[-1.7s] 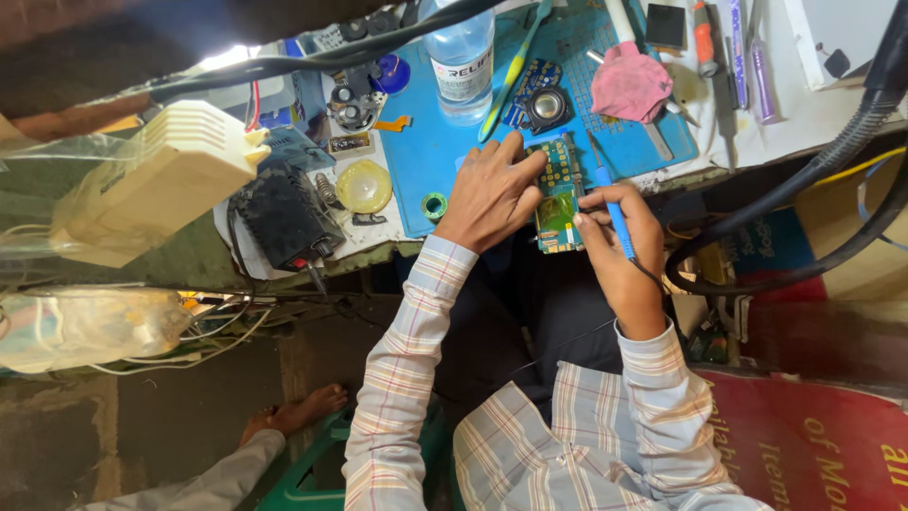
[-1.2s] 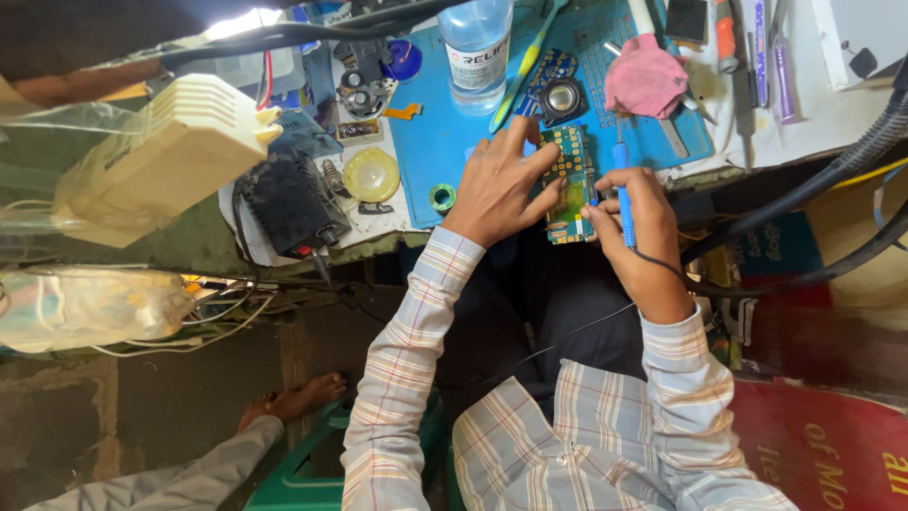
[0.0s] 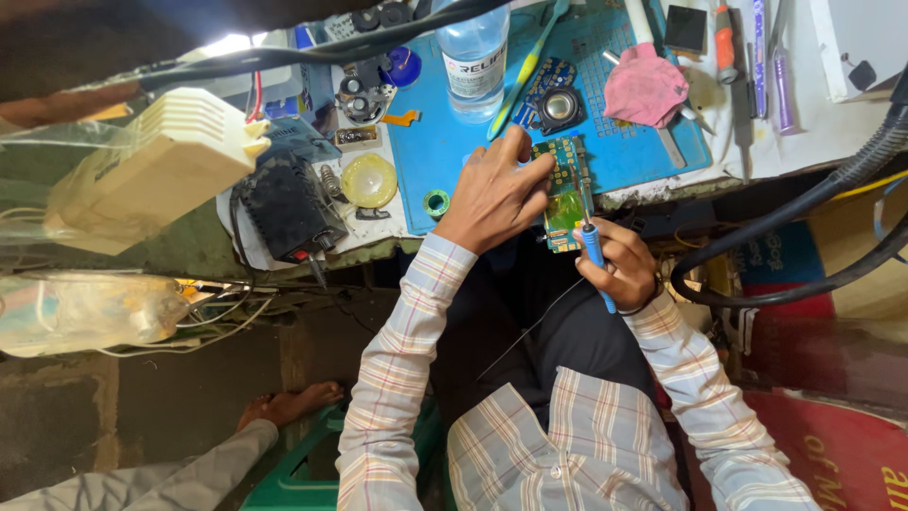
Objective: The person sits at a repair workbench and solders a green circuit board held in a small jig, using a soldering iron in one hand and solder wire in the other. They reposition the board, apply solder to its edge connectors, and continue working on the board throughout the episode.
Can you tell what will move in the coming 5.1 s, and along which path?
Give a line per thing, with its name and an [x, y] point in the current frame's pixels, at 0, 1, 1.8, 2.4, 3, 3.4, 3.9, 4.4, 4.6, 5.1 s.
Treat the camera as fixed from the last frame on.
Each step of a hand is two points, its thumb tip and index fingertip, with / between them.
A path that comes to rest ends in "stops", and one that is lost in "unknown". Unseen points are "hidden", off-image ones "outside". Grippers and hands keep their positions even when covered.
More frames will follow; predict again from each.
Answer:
blue soldering iron: [592, 244] [599, 239] [590, 244] [588, 243] [591, 242] [583, 245] [612, 241] [612, 234] [654, 243] [704, 258]
left hand: [541, 189]/[543, 171] [538, 193]/[545, 177] [537, 192]/[540, 177] [534, 188]/[539, 173] [537, 194]/[538, 157] [535, 196]/[549, 159] [539, 220]/[535, 176] [543, 220]/[530, 172] [548, 230]/[529, 161] [559, 261]/[517, 163]
right hand: [581, 250]/[581, 256] [588, 243]/[590, 254] [579, 245]/[579, 256] [584, 244]/[577, 255] [577, 239]/[573, 250] [572, 246]/[569, 254] [585, 240]/[588, 251] [591, 244]/[588, 244] [639, 261]/[641, 245] [707, 268]/[709, 252]

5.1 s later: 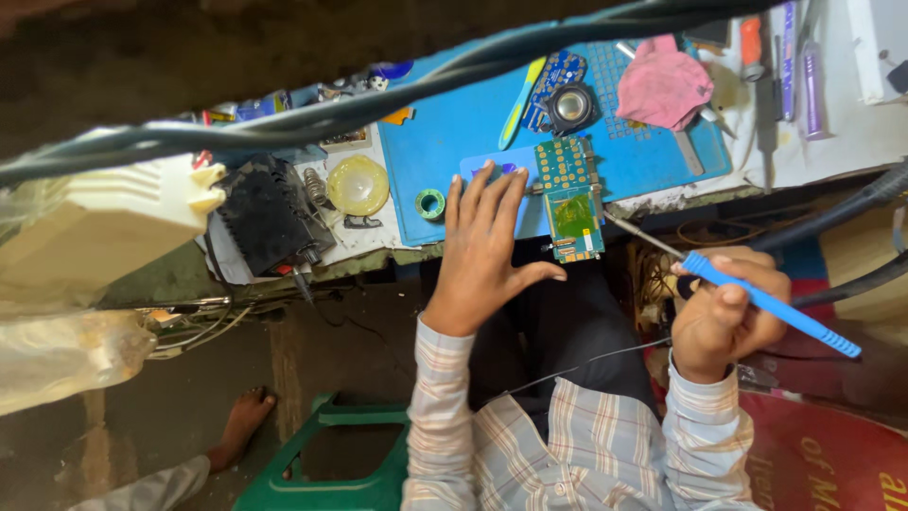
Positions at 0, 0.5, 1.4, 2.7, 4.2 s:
blue soldering iron: [724, 280] [704, 333] [702, 328] [706, 327] [688, 336]
left hand: [566, 277]/[523, 172] [578, 279]/[538, 215] [578, 269]/[542, 206] [580, 272]/[541, 215] unknown
right hand: [728, 293]/[729, 272] [702, 342]/[719, 316] [688, 323]/[706, 306] [694, 332]/[715, 310] [674, 333]/[695, 317]

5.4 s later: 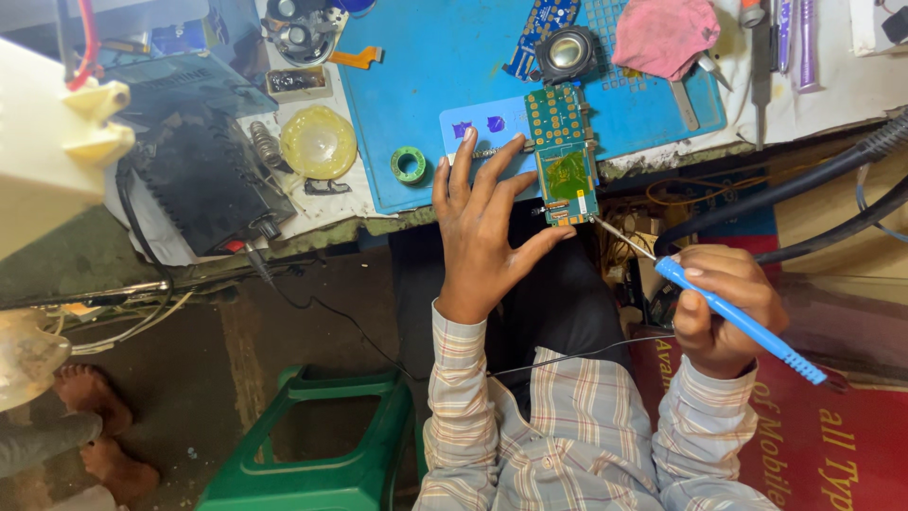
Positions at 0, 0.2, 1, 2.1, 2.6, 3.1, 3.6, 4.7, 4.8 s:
blue soldering iron: [698, 288] [698, 287] [700, 279] [739, 243] [732, 256] [683, 301] [677, 294] [730, 259] [733, 259]
green circuit board in jig: [562, 156] [562, 156] [564, 154] [568, 152] [571, 149] [574, 146] [574, 143] stops
right hand: [683, 290]/[706, 272] [684, 293]/[704, 271] [683, 277]/[693, 259] [747, 245]/[737, 236] [726, 259]/[731, 244] [659, 289]/[675, 280] [663, 300]/[665, 285] [724, 269]/[733, 240] [726, 268]/[734, 240]

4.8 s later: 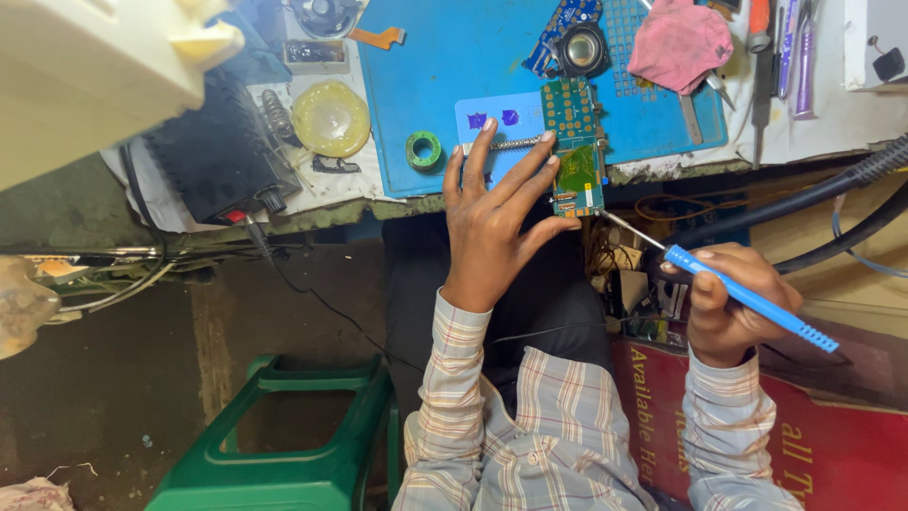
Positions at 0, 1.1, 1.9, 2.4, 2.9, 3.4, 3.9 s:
blue soldering iron: [707, 274] [714, 276] [716, 269] [718, 266] [736, 240] stops
green circuit board in jig: [573, 149] [577, 147] [579, 144] [581, 142] [582, 139] stops
right hand: [701, 281]/[707, 257] [708, 282]/[715, 255] [710, 277]/[715, 252] [713, 271]/[715, 252] [744, 236]/[733, 240] [740, 237]/[732, 238] [744, 227]/[731, 234]

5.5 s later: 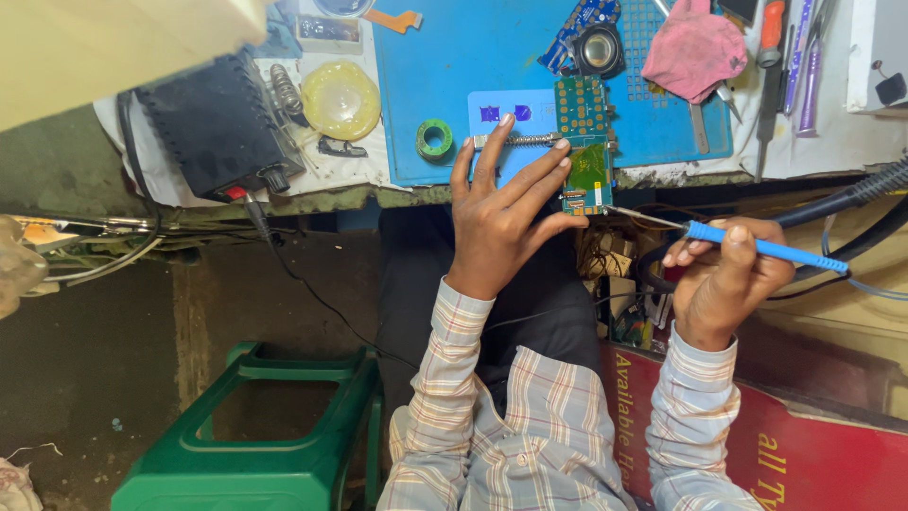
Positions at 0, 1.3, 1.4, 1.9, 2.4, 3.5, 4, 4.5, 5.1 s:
blue soldering iron: [724, 237] [721, 266] [715, 264] [727, 253] [731, 231] [734, 230] [731, 231] [730, 232] [752, 249]
right hand: [744, 228]/[723, 241] [717, 267]/[714, 252] [715, 264]/[712, 251] [736, 252]/[724, 247] [748, 221]/[723, 230] [761, 220]/[731, 231] [752, 221]/[725, 231] [751, 219]/[728, 236] [779, 237]/[748, 253]

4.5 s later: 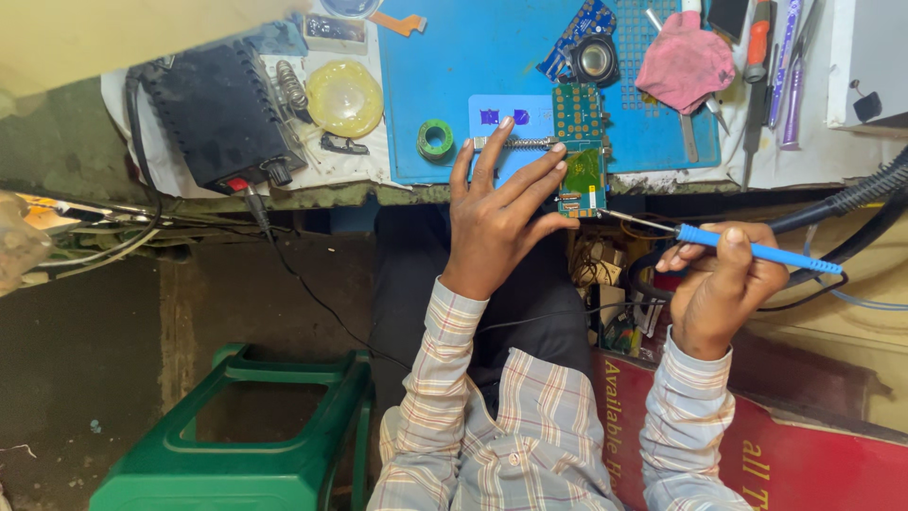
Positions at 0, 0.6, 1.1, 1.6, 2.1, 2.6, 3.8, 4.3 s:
blue soldering iron: [718, 241] [739, 258] [721, 253] [716, 249] [669, 295] [677, 312] [689, 286] [673, 294]
right hand: [738, 229]/[716, 245] [765, 247]/[735, 262] [743, 241]/[719, 254] [734, 242]/[714, 249] [660, 294]/[664, 285] [666, 312]/[677, 296] [692, 291]/[693, 272] [664, 286]/[671, 276]

